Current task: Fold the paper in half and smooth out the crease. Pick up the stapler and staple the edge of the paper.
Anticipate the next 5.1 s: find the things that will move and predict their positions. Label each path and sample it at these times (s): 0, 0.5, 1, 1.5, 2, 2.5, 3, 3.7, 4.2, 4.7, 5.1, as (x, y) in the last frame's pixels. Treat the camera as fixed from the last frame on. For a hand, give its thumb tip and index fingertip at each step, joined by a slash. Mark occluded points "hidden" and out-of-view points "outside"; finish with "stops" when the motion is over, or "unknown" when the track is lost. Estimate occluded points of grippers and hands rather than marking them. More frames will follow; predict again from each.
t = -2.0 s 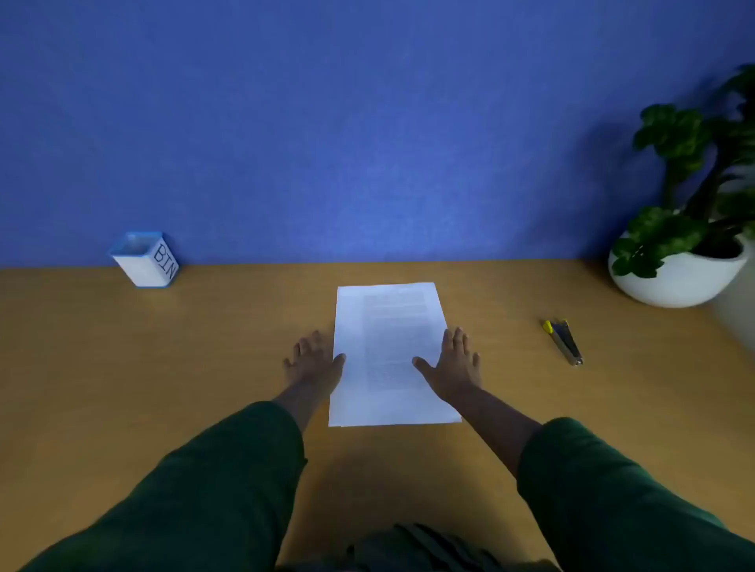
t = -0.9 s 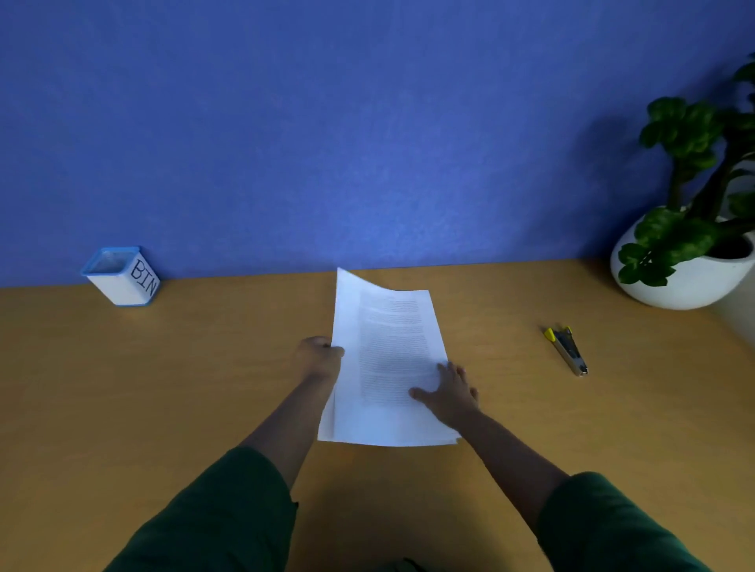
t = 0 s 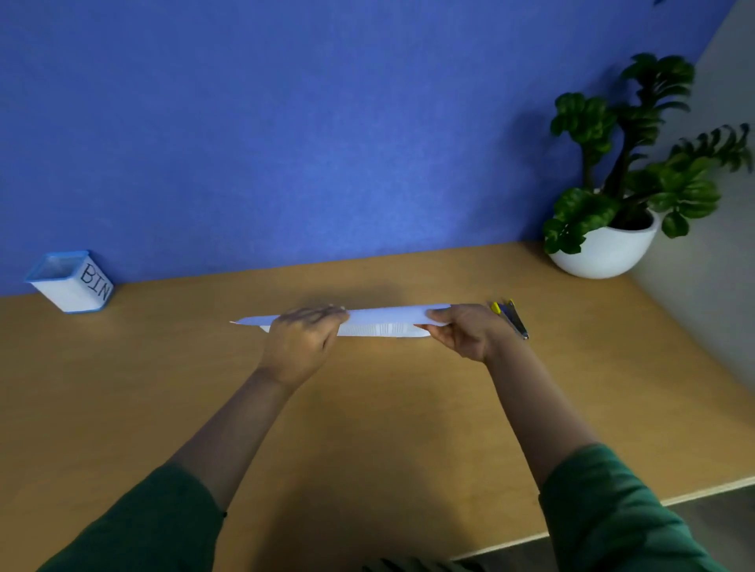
stack of white paper sheets: (360, 322) (354, 366) (352, 368) (352, 368) (352, 368) (353, 367) (379, 374) (382, 373) stops
small yellow and metal stapler: (511, 317) (511, 317) (511, 317) (510, 318) (498, 329) (484, 390) (462, 408) (470, 434) stops
left hand: (332, 320)/(344, 320) (343, 410)/(360, 378) (402, 410)/(375, 365) (402, 411)/(376, 367) (403, 413)/(377, 368) (404, 411)/(380, 366) (403, 438)/(408, 385) (439, 448)/(432, 394) (440, 457)/(431, 394) stops
right hand: (423, 316)/(419, 313) (423, 404)/(439, 404) (451, 374)/(474, 365) (508, 330)/(525, 331) (508, 323)/(507, 331) (472, 366)/(472, 373) (463, 420)/(458, 413) (471, 438)/(463, 428) (462, 438)/(456, 428) stops

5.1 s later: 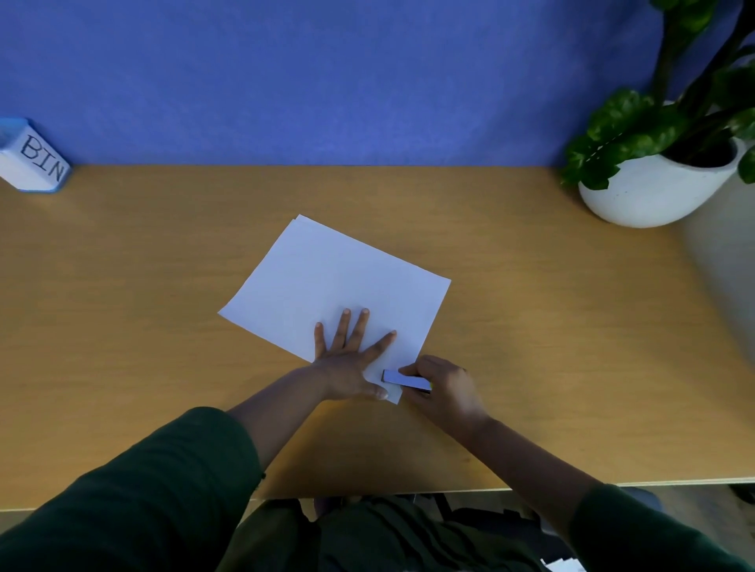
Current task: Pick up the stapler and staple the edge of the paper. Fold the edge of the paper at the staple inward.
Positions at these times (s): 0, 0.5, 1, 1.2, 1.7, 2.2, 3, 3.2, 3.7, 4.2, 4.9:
small yellow and metal stapler: (409, 381) (412, 378) (411, 380) (410, 378) (409, 379) (409, 383) (423, 373) (434, 360) (473, 327) (481, 336) (481, 336)
left hand: (384, 394)/(389, 330) (386, 393)/(390, 329) (386, 394)/(389, 328) (386, 394)/(390, 328) (387, 392)/(389, 326) (385, 393)/(390, 325) (378, 374)/(388, 325) stops
right hand: (409, 384)/(406, 374) (407, 385)/(407, 369) (411, 386)/(404, 370) (408, 387)/(403, 374) (406, 386)/(401, 370) (408, 393)/(402, 374) (419, 386)/(416, 367) (425, 364)/(428, 351) (468, 325)/(477, 322) (385, 369)/(388, 362) (384, 368)/(389, 362)

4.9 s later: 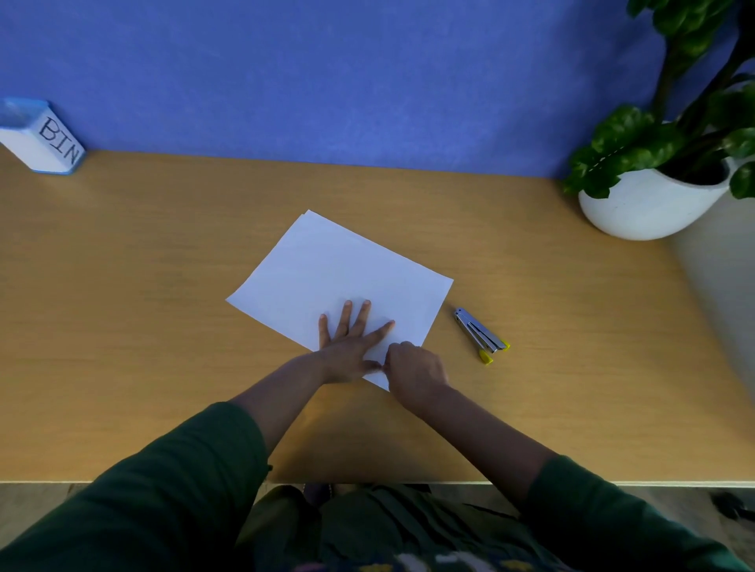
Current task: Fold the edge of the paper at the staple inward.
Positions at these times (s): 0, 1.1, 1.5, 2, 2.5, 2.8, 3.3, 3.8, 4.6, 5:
stack of white paper sheets: (344, 296) (344, 296) (345, 296) (347, 294) (348, 303) (347, 307) (347, 305) (341, 314) (339, 323) (337, 322)
left hand: (381, 363)/(388, 317) (381, 378)/(390, 338) (382, 382)/(390, 337) (383, 343)/(391, 336) (387, 324)/(387, 320) (391, 324)/(390, 320) (395, 320)/(399, 319) stops
right hand: (386, 361)/(391, 356) (386, 362)/(383, 359) (385, 361)/(386, 359) (393, 337)/(391, 343) (404, 333)/(406, 329) (405, 323)/(407, 322) (402, 312)/(406, 315) (402, 323)/(408, 297) (400, 317)/(406, 299) (406, 321)/(405, 316)

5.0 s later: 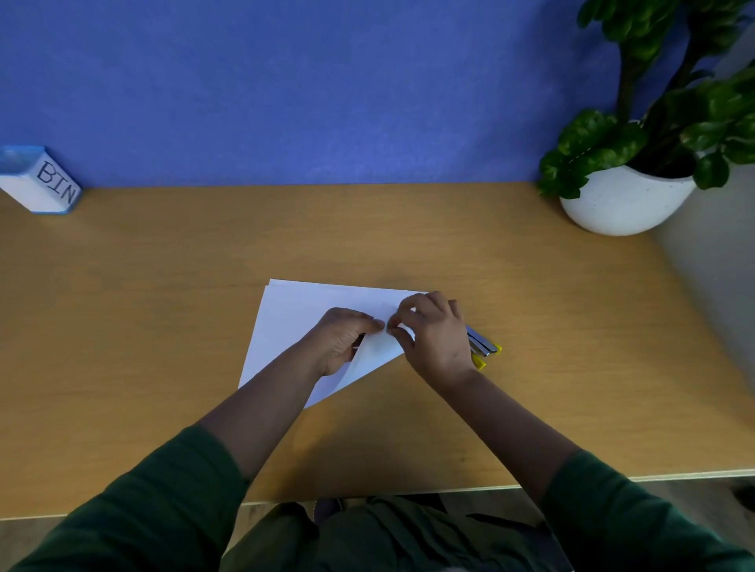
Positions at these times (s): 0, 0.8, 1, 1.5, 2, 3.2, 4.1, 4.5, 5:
stack of white paper sheets: (328, 337) (324, 334) (325, 334) (321, 333) (310, 357) (312, 360) (311, 352) (316, 323) (330, 313)
left hand: (383, 328)/(385, 328) (386, 327)/(385, 326) (387, 328)/(388, 328) (387, 324)/(385, 324) (388, 331)/(379, 333) (388, 325)/(396, 324) (392, 323)/(381, 334) (385, 330)/(378, 345) (407, 344)/(413, 337)
right hand: (395, 331)/(394, 327) (395, 325)/(397, 326) (397, 327)/(399, 328) (395, 321)/(399, 324) (397, 322)/(399, 324) (396, 330)/(397, 324) (400, 327)/(395, 328) (401, 332)/(396, 333) (404, 337)/(405, 338)

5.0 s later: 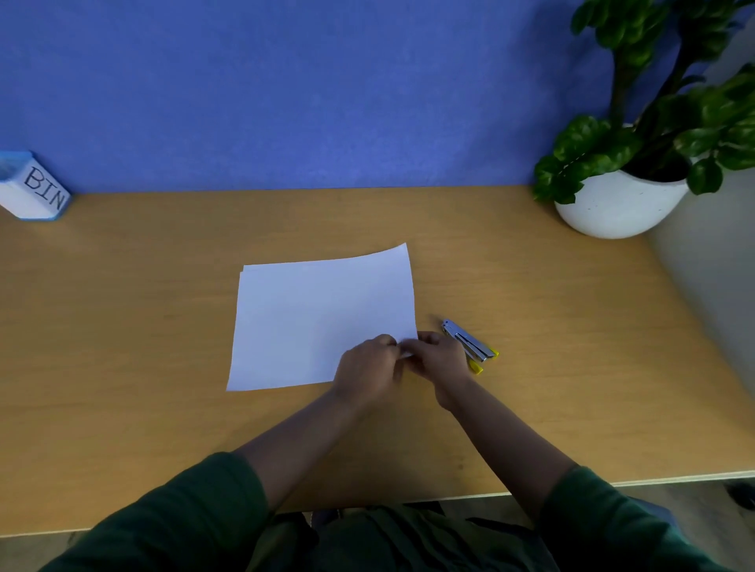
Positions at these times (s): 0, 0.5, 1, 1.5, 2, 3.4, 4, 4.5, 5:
stack of white paper sheets: (326, 320) (325, 321) (323, 322) (319, 323) (312, 322) (329, 335) (456, 322) (434, 318) (438, 313)
left hand: (404, 350)/(410, 343) (396, 341)/(398, 339) (397, 339)/(394, 343) (391, 341)/(392, 340) (403, 340)/(395, 349) (393, 329)/(390, 333) (371, 341)/(376, 310) (371, 350)/(374, 349) (380, 348)/(379, 342)
right hand: (401, 344)/(402, 344) (399, 353)/(404, 345) (400, 353)/(402, 348) (400, 352)/(401, 343) (400, 349)/(397, 329) (392, 329)/(404, 292) (395, 347)/(404, 352) (378, 365)/(385, 347) (387, 337)/(385, 338)

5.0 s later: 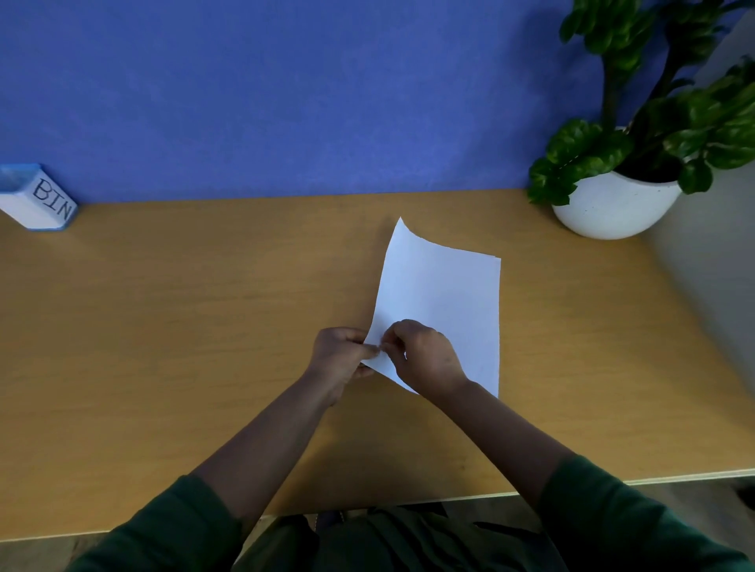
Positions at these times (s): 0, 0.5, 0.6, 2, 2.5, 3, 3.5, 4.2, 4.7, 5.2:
left hand: (380, 349)/(379, 344) (379, 342)/(383, 342) (378, 341)/(383, 343) (382, 342)/(387, 347) (381, 337)/(383, 343) (381, 338)/(381, 343) (382, 342)/(384, 346) (384, 342)/(383, 343) (380, 336)/(378, 338) (368, 332)/(370, 334)
right hand: (387, 339)/(385, 340) (390, 333)/(387, 335) (390, 335)/(388, 337) (387, 333)/(386, 338) (385, 334)/(387, 333) (381, 337)/(385, 342) (385, 337)/(392, 345) (384, 332)/(388, 345) (402, 336)/(390, 334) (404, 309)/(401, 314)

